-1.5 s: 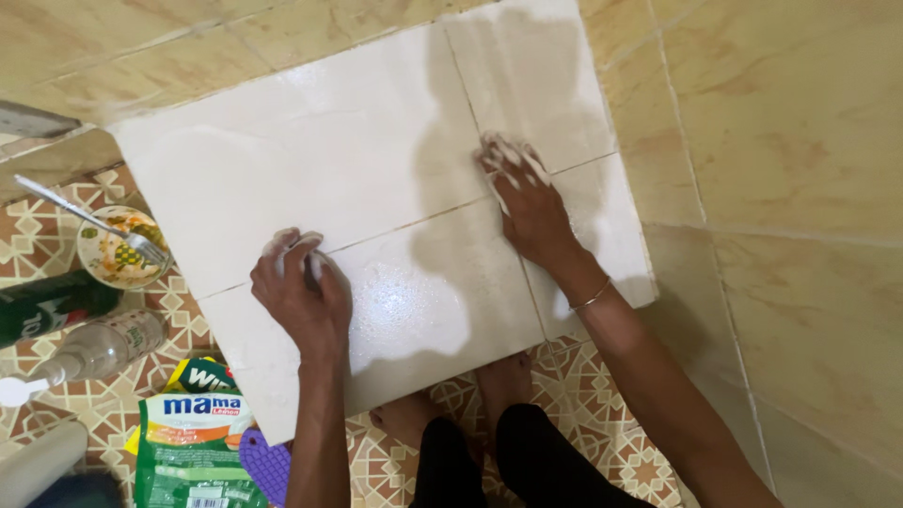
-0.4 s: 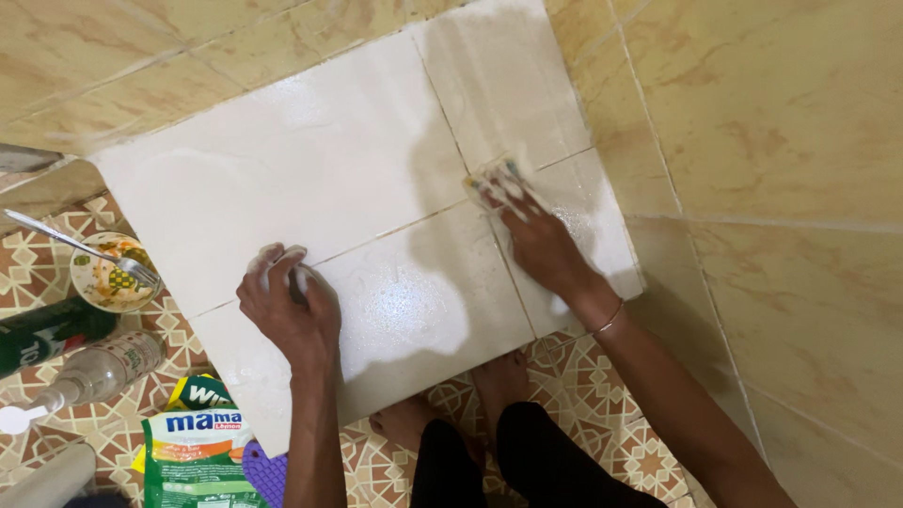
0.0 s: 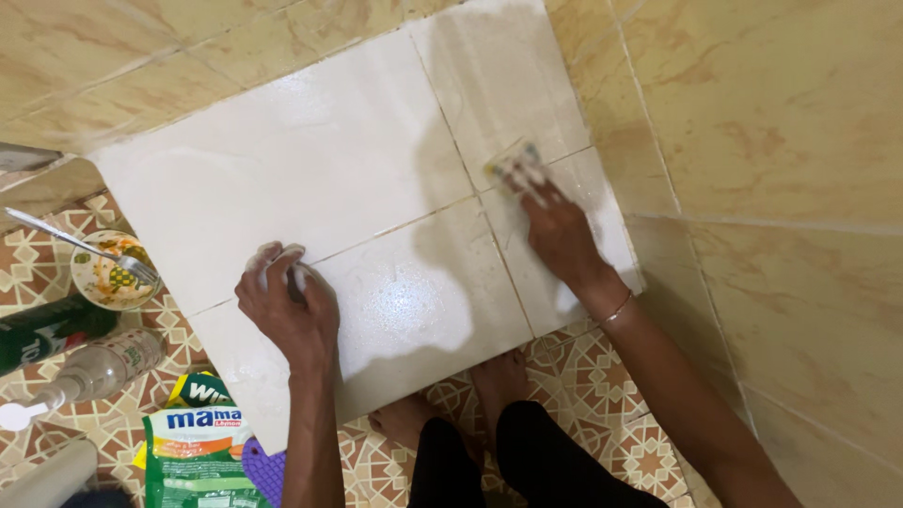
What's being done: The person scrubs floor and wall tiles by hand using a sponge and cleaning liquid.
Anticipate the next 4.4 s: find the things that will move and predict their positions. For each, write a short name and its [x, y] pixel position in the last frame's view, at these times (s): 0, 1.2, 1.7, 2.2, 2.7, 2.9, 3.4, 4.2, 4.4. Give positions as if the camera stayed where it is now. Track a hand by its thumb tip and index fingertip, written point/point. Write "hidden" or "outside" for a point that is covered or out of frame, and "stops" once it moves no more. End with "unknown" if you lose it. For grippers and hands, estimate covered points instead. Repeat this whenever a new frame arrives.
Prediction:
soapy yellow and blue-green sponge: [515, 167] [581, 163] [575, 146] [573, 142] [573, 147] [569, 126] [556, 96] [528, 12] outside
right hand: [546, 205]/[510, 175] [590, 207]/[577, 173] [585, 192]/[572, 151] [584, 191]/[572, 148] [584, 194]/[573, 158] [579, 177]/[567, 132] [568, 146]/[556, 101] [542, 70]/[530, 26] [536, 52]/[527, 10]

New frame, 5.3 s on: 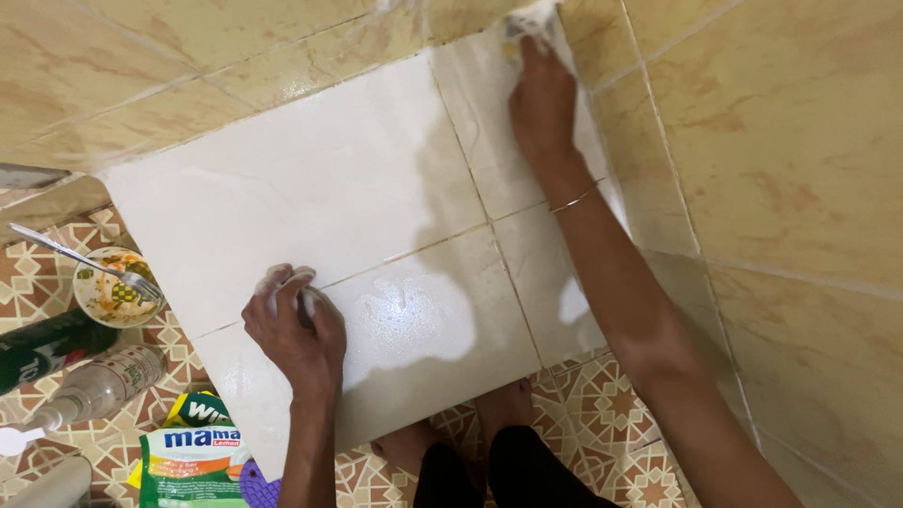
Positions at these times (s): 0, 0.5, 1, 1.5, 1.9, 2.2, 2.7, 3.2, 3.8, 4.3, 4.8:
soapy yellow and blue-green sponge: [529, 28] [510, 77] [471, 77] [499, 49] [457, 88] [440, 67] [447, 71] [427, 38] [412, 48] [417, 59] [408, 44]
right hand: [531, 73]/[523, 35] [529, 131]/[514, 93] [490, 124]/[476, 96] [508, 96]/[494, 57] [486, 134]/[461, 101] [454, 111]/[439, 79] [469, 108]/[460, 69] [418, 69]/[422, 47] [412, 60]/[416, 35] [417, 64]/[428, 48] [419, 55]/[435, 14]

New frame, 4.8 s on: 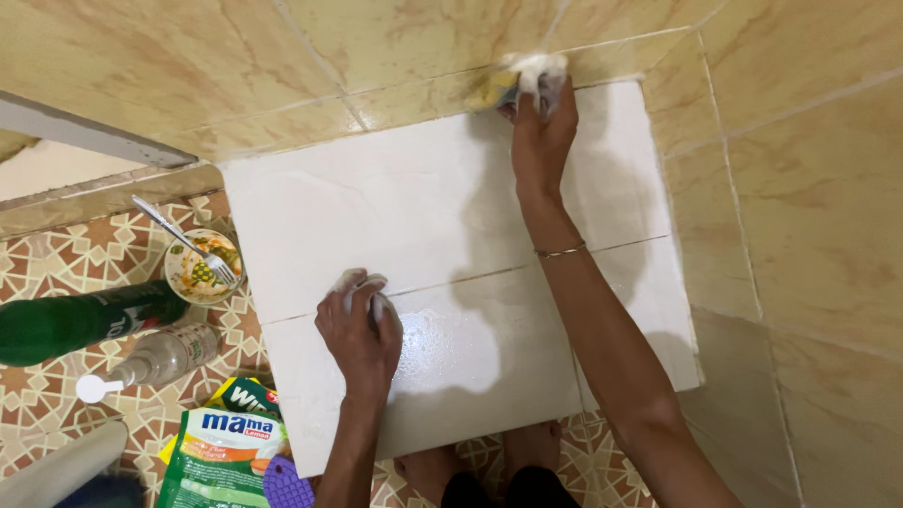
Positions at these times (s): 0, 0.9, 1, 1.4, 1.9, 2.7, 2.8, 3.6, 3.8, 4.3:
soapy yellow and blue-green sponge: [516, 83] [491, 81] [480, 88] [461, 88] [441, 92] [360, 119] [355, 115] [346, 135] [352, 138] [341, 137]
left hand: [379, 303]/[379, 282] [380, 302]/[379, 281] [379, 300]/[380, 281] [378, 301]/[378, 281] [378, 301]/[378, 283] [376, 304]/[373, 284] [374, 304]/[374, 283] [387, 215]/[366, 194] [392, 145]/[344, 142] [364, 142]/[324, 130]
right hand: [524, 94]/[544, 62] [498, 88]/[511, 59] [487, 92]/[494, 65] [465, 95]/[477, 69] [439, 103]/[449, 85] [365, 135]/[371, 114] [361, 129]/[368, 108] [473, 214]/[479, 178] [478, 224]/[494, 179] [477, 222]/[489, 181]

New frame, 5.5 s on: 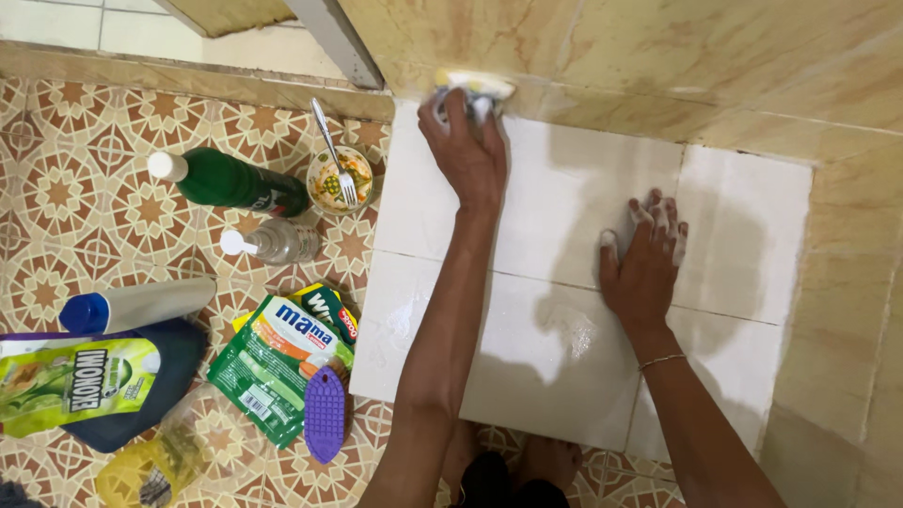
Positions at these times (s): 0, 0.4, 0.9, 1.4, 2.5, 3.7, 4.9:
soapy yellow and blue-green sponge: [470, 95] [478, 98] [524, 98] [515, 113] [423, 102] [468, 119] [583, 133]
left hand: [489, 114]/[464, 90] [498, 113]/[475, 93] [554, 104]/[501, 85] [526, 129]/[510, 105] [433, 122]/[409, 90] [485, 133]/[470, 107] [588, 183]/[597, 146]

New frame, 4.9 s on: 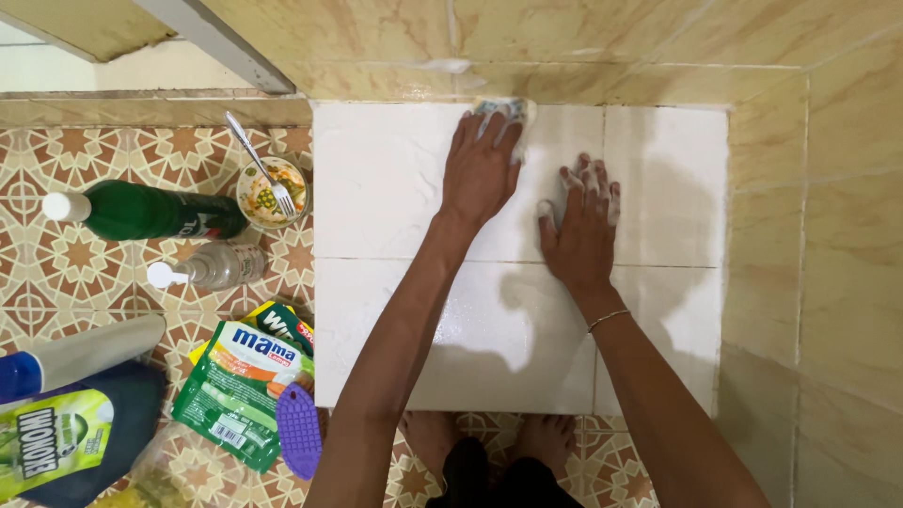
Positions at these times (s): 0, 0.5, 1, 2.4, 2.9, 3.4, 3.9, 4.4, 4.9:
soapy yellow and blue-green sponge: [499, 114] [501, 118] [382, 119] [375, 125] [479, 164] [399, 117] [323, 205] [324, 172] [325, 180]
left hand: [516, 163]/[517, 125] [515, 163]/[516, 129] [408, 154]/[395, 120] [405, 162]/[390, 131] [490, 210]/[494, 183] [409, 155]/[410, 123] [343, 236]/[332, 208] [344, 201]/[330, 169] [349, 211]/[335, 183]

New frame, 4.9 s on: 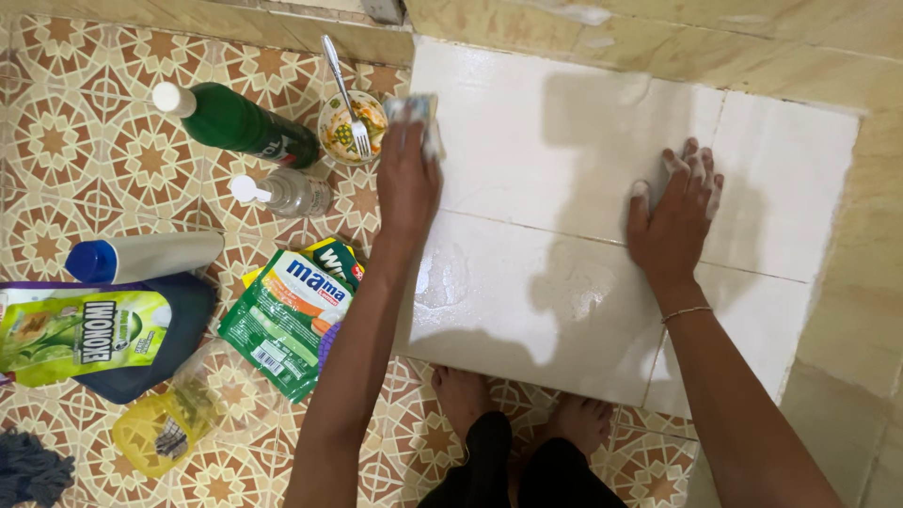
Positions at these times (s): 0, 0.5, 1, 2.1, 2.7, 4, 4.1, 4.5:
soapy yellow and blue-green sponge: [412, 120] [429, 189] [435, 184] [512, 194] [410, 194] [514, 195] [539, 186] [561, 217]
left hand: [429, 158]/[422, 125] [442, 216]/[435, 170] [435, 208]/[443, 165] [515, 225]/[526, 190] [414, 226]/[418, 187] [503, 226]/[525, 196] [528, 219]/[551, 197] [545, 240]/[576, 222]
right hand: [641, 186]/[668, 152] [638, 185]/[666, 151] [639, 185]/[666, 151] [640, 181]/[668, 149] [640, 182]/[667, 150] [643, 186]/[669, 154] [646, 187]/[674, 154] [674, 214]/[688, 179]

